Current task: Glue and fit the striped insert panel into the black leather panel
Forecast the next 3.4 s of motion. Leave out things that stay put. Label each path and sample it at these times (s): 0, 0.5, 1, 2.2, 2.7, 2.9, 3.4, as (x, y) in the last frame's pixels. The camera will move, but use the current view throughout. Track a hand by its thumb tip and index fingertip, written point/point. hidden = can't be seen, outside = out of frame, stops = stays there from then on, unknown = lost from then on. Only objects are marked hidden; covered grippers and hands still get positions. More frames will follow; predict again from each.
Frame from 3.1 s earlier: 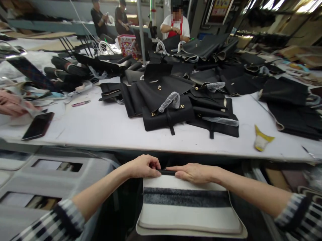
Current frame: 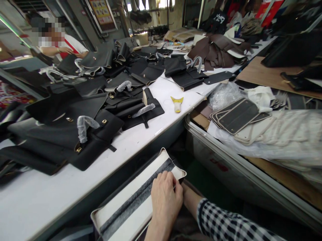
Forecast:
black leather bag with white striped insert panel: (136, 197) (135, 209) (132, 213) (128, 209) stops
left hand: (174, 182)/(176, 187) (173, 186)/(175, 189) (168, 194)/(172, 189) (134, 233)/(136, 239) (127, 240)/outside (124, 239)/outside outside

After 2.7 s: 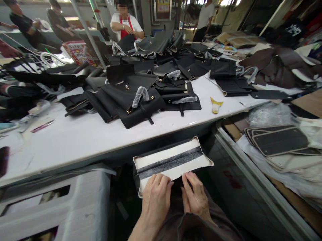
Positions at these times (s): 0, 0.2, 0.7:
left hand: (169, 182)/(171, 186) (167, 180)/(168, 184) (153, 188)/(152, 190)
right hand: (186, 189)/(184, 176) (180, 191)/(177, 178) (170, 195)/(165, 183)

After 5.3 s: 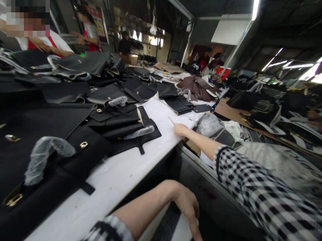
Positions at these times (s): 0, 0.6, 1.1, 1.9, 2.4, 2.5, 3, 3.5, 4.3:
black leather bag with white striped insert panel: (170, 224) outside outside outside (161, 239) (161, 238) (161, 240) outside outside
yellow plastic scraper: hidden outside (214, 238) outside outside outside outside outside outside
left hand: outside/(194, 227) (198, 238)/(200, 225) (199, 230)/(201, 216) (194, 228)/(199, 216) (190, 224)/(200, 215) (191, 224)/(201, 215) (191, 224)/(195, 220) (182, 209)/(188, 197) (174, 205)/(172, 195)

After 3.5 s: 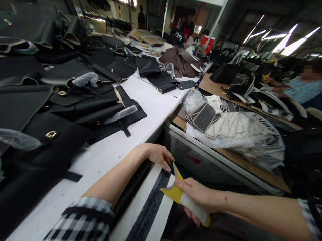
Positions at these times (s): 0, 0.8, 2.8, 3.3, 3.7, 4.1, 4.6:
black leather bag with white striped insert panel: (148, 208) (153, 229) (157, 195) (158, 194) (159, 191) (160, 191) (162, 189)
yellow plastic scraper: (182, 195) (211, 191) hidden (163, 153) (161, 153) (162, 154) (163, 154)
left hand: (170, 172)/(175, 162) (161, 170)/(160, 163) (157, 163)/(155, 155) (157, 163)/(148, 154) (158, 163)/(146, 150) (157, 162)/(157, 164) (157, 160)/(155, 167)
right hand: (176, 179)/(177, 198) (198, 190)/(198, 207) unknown

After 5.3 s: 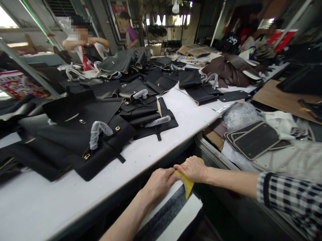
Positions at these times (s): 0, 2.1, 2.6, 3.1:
black leather bag with white striped insert panel: (169, 213) outside outside outside
yellow plastic scraper: (188, 179) outside outside outside
left hand: (179, 175)/(175, 180) outside outside outside
right hand: (175, 166)/(183, 172) outside outside outside/(90, 240)

